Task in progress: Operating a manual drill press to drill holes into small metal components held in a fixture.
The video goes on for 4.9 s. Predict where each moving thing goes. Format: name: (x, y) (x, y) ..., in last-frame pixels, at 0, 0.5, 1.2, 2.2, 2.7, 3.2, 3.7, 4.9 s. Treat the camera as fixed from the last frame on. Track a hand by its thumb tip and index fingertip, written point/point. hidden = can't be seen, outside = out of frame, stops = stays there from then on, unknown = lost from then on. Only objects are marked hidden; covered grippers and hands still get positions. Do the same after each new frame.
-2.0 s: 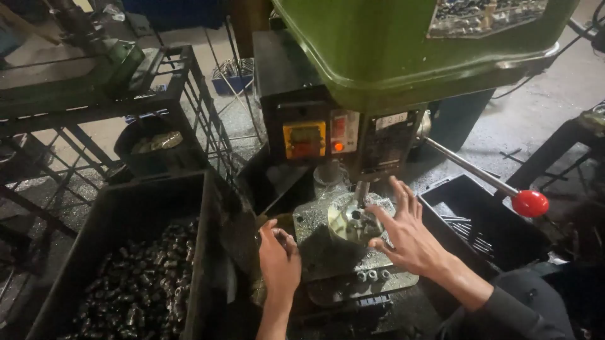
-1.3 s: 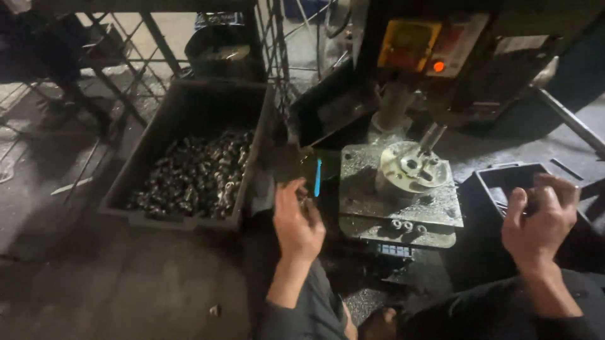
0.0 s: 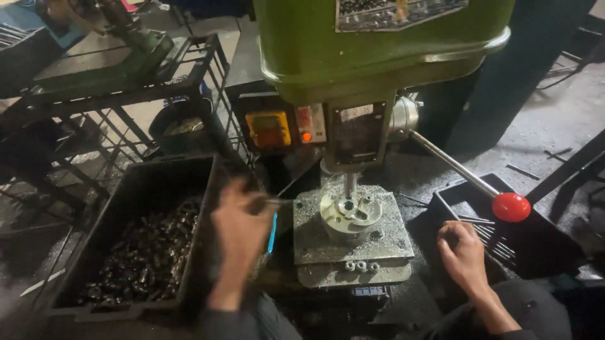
blue toothbrush: (272, 232) (272, 232) (272, 232) (271, 226) (276, 223) (265, 214) (268, 216) (342, 222)
drill press feed handle with red knob: (460, 170) (460, 170) (460, 170) (460, 170) (460, 170) (460, 170) (460, 170) (418, 175)
small dark metal component: (257, 203) (341, 197) (344, 196) hidden hidden hidden hidden hidden
left hand: (276, 203)/(244, 179) (344, 209)/(339, 173) (345, 210)/(334, 170) (269, 233)/(253, 225) (285, 249)/(267, 226) (267, 250)/(258, 222) (266, 252)/(260, 224) (337, 246)/(339, 226)
right hand: (444, 242)/(441, 235) (438, 241)/(435, 235) (437, 248)/(429, 239) (375, 250)/(366, 223) (409, 286)/(406, 272) (400, 293)/(399, 278) (404, 292)/(404, 277) (580, 25)/(569, 24)

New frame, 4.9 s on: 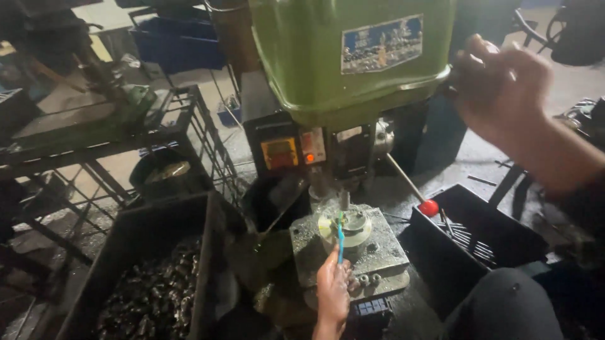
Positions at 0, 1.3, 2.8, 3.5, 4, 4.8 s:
blue toothbrush: (340, 241) (272, 251) (277, 254) stops
drill press feed handle with red knob: (406, 179) (417, 171) (408, 163) stops
left hand: (342, 261)/(340, 243) (277, 279)/(262, 254) (278, 267)/(275, 255) (279, 265)/(274, 254) (156, 315)/(148, 317) (158, 321)/(151, 328)
right hand: (495, 63)/(488, 62) (467, 236)/(470, 212) (378, 277)/(369, 273) (375, 278)/(368, 276) stops

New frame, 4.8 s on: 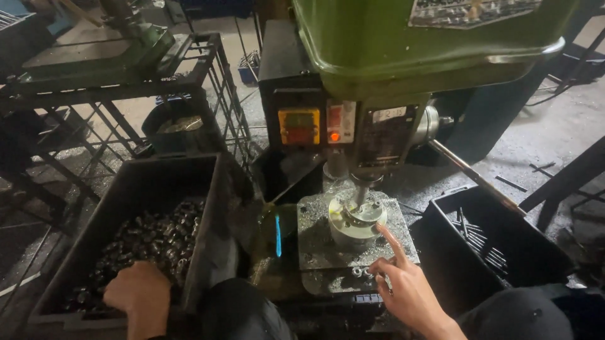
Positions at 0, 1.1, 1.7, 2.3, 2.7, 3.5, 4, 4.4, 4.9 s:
small dark metal component: hidden hidden hidden hidden hidden (349, 208) (445, 297) hidden hidden
small dark metal component: hidden (174, 265) (290, 286) hidden hidden hidden hidden hidden (326, 263)
left hand: (151, 280)/(144, 285) (172, 265)/(172, 256) (295, 283)/(301, 273) (320, 260)/(337, 230) (322, 220)/(334, 196) (356, 212)/(351, 204) (457, 306)/(451, 295) outside/(553, 326) (332, 268)/(335, 251)
right hand: (379, 281)/(373, 279) (373, 240)/(368, 218) (373, 224)/(363, 196) (370, 218)/(378, 191) (388, 266)/(378, 243) (372, 257)/(380, 238) outside/(425, 330) outside/(432, 330) (396, 300)/(387, 276)

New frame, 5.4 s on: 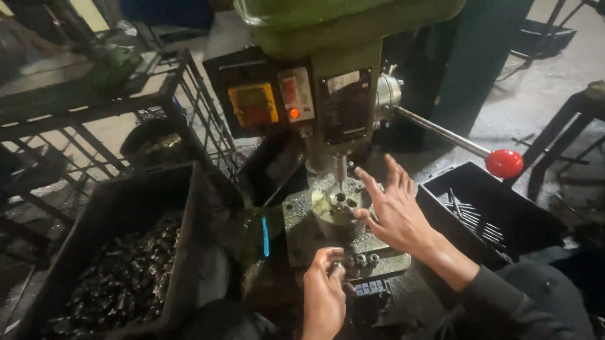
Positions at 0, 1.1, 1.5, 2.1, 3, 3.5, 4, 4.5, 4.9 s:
blue toothbrush: (265, 236) (265, 236) (265, 236) (265, 236) (266, 231) (267, 227) (269, 227) (261, 210) (276, 213)
small dark metal component: (335, 268) (337, 193) (336, 192) (341, 190) hidden hidden hidden hidden hidden
round metal fixture clamp plate: (345, 203) (357, 197) (357, 197) (357, 197) (348, 193) stops
left hand: (338, 268)/(344, 252) (343, 196)/(328, 172) (341, 198)/(333, 170) (338, 199)/(340, 171) (287, 215)/(282, 190) (282, 252)/(262, 239) (277, 251)/(266, 238) (253, 225)/(253, 241) (284, 258)/(276, 227)
right hand: (351, 212)/(354, 177) (390, 209)/(382, 203) (386, 214)/(381, 208) (379, 217)/(378, 212) (380, 229)/(371, 213) (391, 226)/(386, 208) (404, 216)/(404, 199) (407, 214)/(407, 196) (524, 118)/(520, 112)

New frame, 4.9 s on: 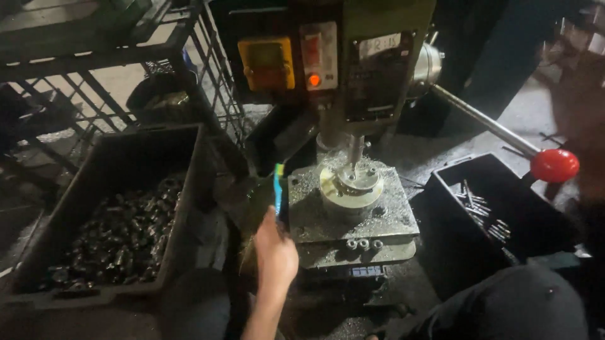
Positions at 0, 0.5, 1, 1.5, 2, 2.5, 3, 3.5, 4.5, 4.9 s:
blue toothbrush: (278, 191) (335, 197) (342, 201) (293, 191) (272, 195) (270, 204) stops
drill press feed handle with red knob: (492, 125) (492, 110) (493, 92) (470, 122) (496, 116) stops
left hand: (282, 238)/(277, 205) (323, 237)/(330, 214) (337, 232)/(345, 207) (292, 236)/(285, 204) (280, 238)/(249, 198) (276, 213)/(232, 197) (146, 220)/(133, 220) (139, 215)/(135, 218) (136, 216)/(125, 220) (171, 189)/(183, 182)

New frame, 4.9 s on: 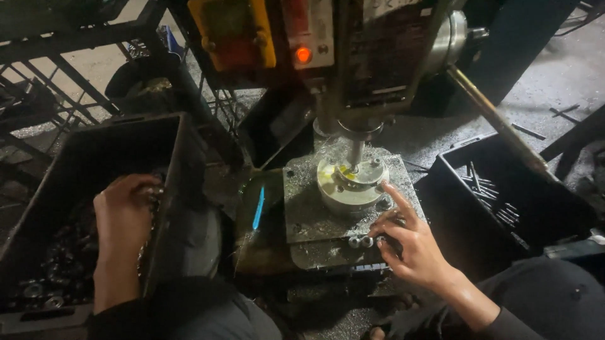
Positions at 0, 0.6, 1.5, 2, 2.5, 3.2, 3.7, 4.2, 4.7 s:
small dark metal component: (152, 192) (155, 192) (272, 199) (277, 202) (276, 201) (280, 199) hidden hidden hidden
left hand: (143, 193)/(157, 184) (142, 188)/(162, 179) (274, 200)/(284, 187) (279, 204)/(290, 191) (278, 204)/(288, 189) (287, 198)/(292, 194) (312, 184)/(333, 168) (338, 182)/(342, 163) (349, 177)/(340, 168)
right hand: (380, 241)/(371, 240) (376, 241)/(367, 239) (335, 232)/(333, 181) (337, 251)/(329, 203) (331, 249)/(329, 211) (373, 212)/(377, 177) (385, 229)/(377, 213) (378, 231)/(386, 209) (388, 225)/(387, 213)

